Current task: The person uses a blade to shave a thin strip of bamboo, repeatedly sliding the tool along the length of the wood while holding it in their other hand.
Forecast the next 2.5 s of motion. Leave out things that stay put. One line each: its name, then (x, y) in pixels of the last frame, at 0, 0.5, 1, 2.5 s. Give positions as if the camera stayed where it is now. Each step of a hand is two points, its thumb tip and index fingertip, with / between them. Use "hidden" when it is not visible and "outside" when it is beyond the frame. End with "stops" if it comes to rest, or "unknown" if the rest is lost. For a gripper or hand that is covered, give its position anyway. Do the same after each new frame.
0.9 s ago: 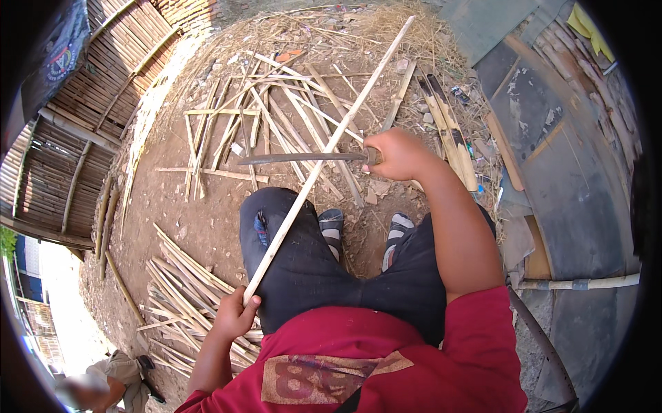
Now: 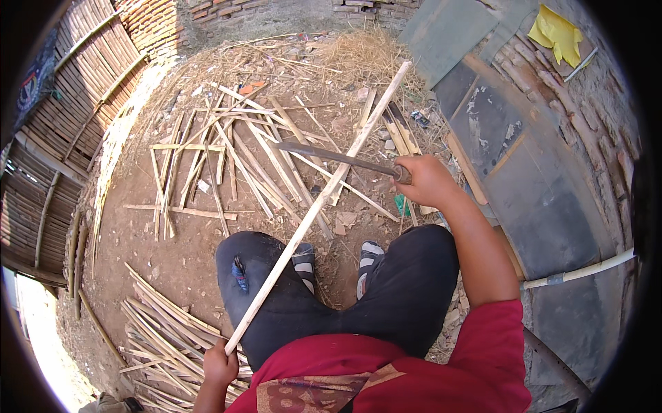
dark metal machete: (343, 159) (313, 195) (325, 155) (339, 134)
right hand: (394, 183)/(399, 171) (376, 187)/(376, 171) (378, 173)/(381, 164) (393, 172)/(390, 155)

